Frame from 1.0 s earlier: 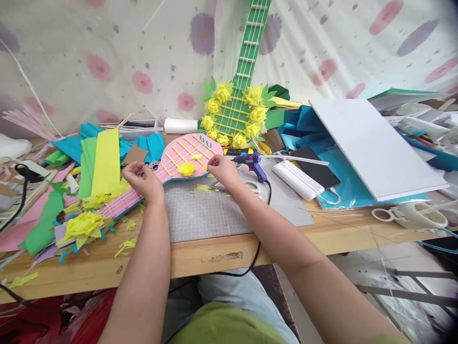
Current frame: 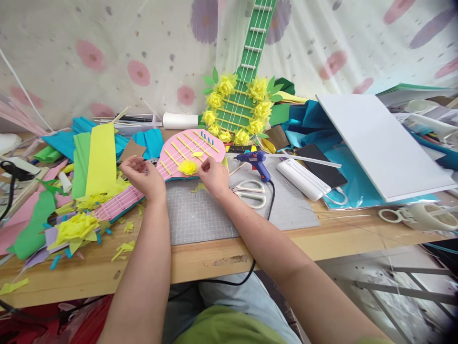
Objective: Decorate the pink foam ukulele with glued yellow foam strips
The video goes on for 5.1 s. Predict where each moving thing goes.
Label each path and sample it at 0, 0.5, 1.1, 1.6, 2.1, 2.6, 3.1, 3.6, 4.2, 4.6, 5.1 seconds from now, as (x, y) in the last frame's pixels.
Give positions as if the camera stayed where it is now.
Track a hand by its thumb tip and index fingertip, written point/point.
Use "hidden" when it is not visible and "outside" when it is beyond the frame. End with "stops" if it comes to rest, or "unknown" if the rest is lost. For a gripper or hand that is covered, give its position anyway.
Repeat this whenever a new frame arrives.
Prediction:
small yellow foam strip: hidden hidden hidden hidden hidden hidden hidden hidden (202, 148) (221, 167) (223, 173)
left hand: (147, 166)/(137, 160) (147, 167)/(138, 160) (147, 167)/(138, 160) (146, 168)/(138, 160) (146, 168)/(139, 160) (146, 168)/(139, 160) (147, 168)/(140, 161) (149, 168)/(142, 160) (157, 166)/(153, 158) (229, 180)/(223, 168) (226, 179)/(223, 179)
right hand: (201, 169)/(202, 170) (200, 169)/(201, 169) (203, 170)/(202, 165) (197, 173)/(196, 163) (198, 173)/(196, 163) (196, 172)/(198, 161) (206, 158)/(207, 148) (201, 155)/(193, 146) (204, 151)/(202, 145) (225, 172)/(223, 162) (227, 182)/(224, 172)

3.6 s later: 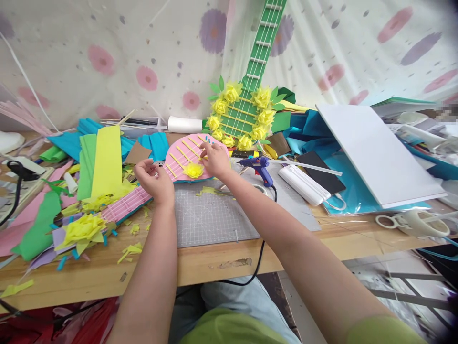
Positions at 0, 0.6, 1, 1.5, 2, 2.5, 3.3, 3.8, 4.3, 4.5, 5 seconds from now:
small yellow foam strip: hidden (207, 152) (227, 171) (228, 177) (227, 179) (224, 180) (228, 177) (229, 177) (220, 153) (220, 154) (217, 151)
left hand: (156, 170)/(151, 162) (165, 169)/(162, 161) (234, 184)/(229, 172) (231, 183)/(227, 182) (226, 181)/(223, 178) (225, 182)/(221, 179) (232, 181)/(224, 178) (231, 182)/(224, 178) (216, 157)/(218, 151) (215, 161)/(219, 156) (213, 152)/(213, 147)
right hand: (206, 159)/(198, 150) (210, 155)/(208, 149) (230, 176)/(229, 166) (232, 186)/(229, 176) (235, 175)/(233, 167) (217, 159)/(210, 153) (230, 175)/(231, 170) (233, 174)/(232, 167) (271, 178)/(272, 175) (253, 175)/(257, 171) (252, 170)/(255, 171)

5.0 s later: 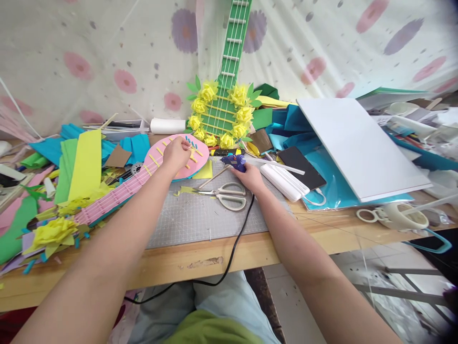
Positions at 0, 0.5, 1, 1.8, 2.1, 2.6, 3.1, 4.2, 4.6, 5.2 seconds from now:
blue hot glue gun: (236, 161) (240, 156) (241, 159) (231, 170) (230, 170) (231, 170) (231, 171) (236, 162) stops
small yellow foam strip: (193, 152) (193, 155) (204, 169) (205, 176) (205, 177) (206, 177) (205, 176) stops
left hand: (189, 153)/(190, 148) (188, 151)/(188, 147) (200, 168)/(195, 165) (201, 177)/(194, 173) (202, 176)/(195, 173) (202, 177)/(195, 173) (202, 176)/(195, 172) (201, 177)/(197, 165) (208, 177)/(199, 153) (201, 175)/(185, 156)
right hand: (231, 169)/(236, 170) (234, 164)/(238, 165) (232, 162)/(233, 170) (223, 177)/(225, 176) (223, 177)/(225, 175) (223, 177)/(225, 175) (224, 178)/(225, 175) (236, 174)/(247, 169) (214, 177)/(209, 167) (207, 172)/(208, 166)

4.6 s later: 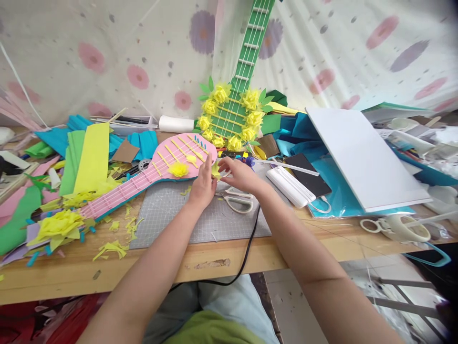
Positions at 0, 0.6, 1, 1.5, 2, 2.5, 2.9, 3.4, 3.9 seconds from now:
small yellow foam strip: (215, 173) (213, 173) (211, 171) (208, 160) (200, 169) (191, 169) (189, 167) (191, 166) hidden
left hand: (218, 177)/(210, 152) (210, 175)/(196, 155) (213, 176)/(200, 155) (159, 161)/(147, 148) (165, 176)/(155, 160) (166, 181)/(153, 159) (165, 180)/(153, 159) (164, 176)/(152, 159) (151, 166)/(145, 158)
right hand: (224, 178)/(219, 168) (217, 173)/(218, 167) (215, 174)/(214, 168) (210, 163)/(211, 163) (203, 169)/(204, 169) (196, 171)/(196, 170) (190, 171)/(190, 170) (197, 160)/(193, 165) (202, 160)/(201, 161)

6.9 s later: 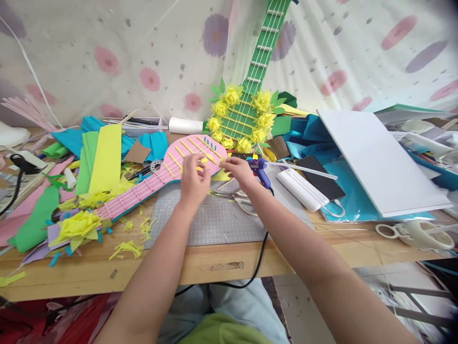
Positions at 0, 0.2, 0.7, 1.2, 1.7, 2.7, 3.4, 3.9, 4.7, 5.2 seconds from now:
small yellow foam strip: (222, 162) (226, 169) (227, 174) (226, 177) (225, 177) (227, 178) (226, 177) (227, 177) (227, 175) (224, 172)
left hand: (205, 170)/(203, 158) (234, 180)/(226, 171) (231, 175)/(227, 174) (228, 176)/(223, 177) (225, 176)/(221, 178) (225, 176)/(221, 178) (227, 177)/(223, 179) (228, 176)/(223, 177) (226, 174)/(220, 175) (223, 173)/(219, 174)
right hand: (221, 163)/(221, 164) (226, 171)/(227, 171) (231, 176)/(228, 174) (256, 172)/(262, 170) (254, 169)/(255, 178) (248, 177)/(253, 183) (252, 169)/(255, 174) (250, 167)/(256, 169) (230, 179)/(231, 175) (224, 174)/(225, 176)

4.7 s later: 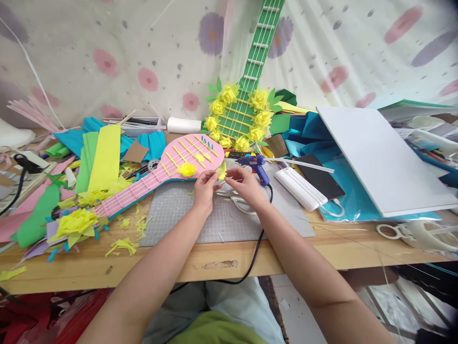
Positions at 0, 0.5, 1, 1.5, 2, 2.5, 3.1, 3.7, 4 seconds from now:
small yellow foam strip: (222, 174) (219, 171) (196, 183) (193, 179) (191, 177) stops
left hand: (220, 173)/(215, 174) (218, 173)/(214, 173) (127, 169)/(122, 164) (132, 173)/(127, 165) (135, 172)/(130, 165) (136, 171)/(132, 164) (138, 170)/(135, 164) stops
right hand: (225, 178)/(226, 174) (218, 173)/(220, 175) (196, 186)/(199, 187) (194, 183)/(195, 182) (189, 182)/(193, 179) (191, 179)/(194, 177) stops

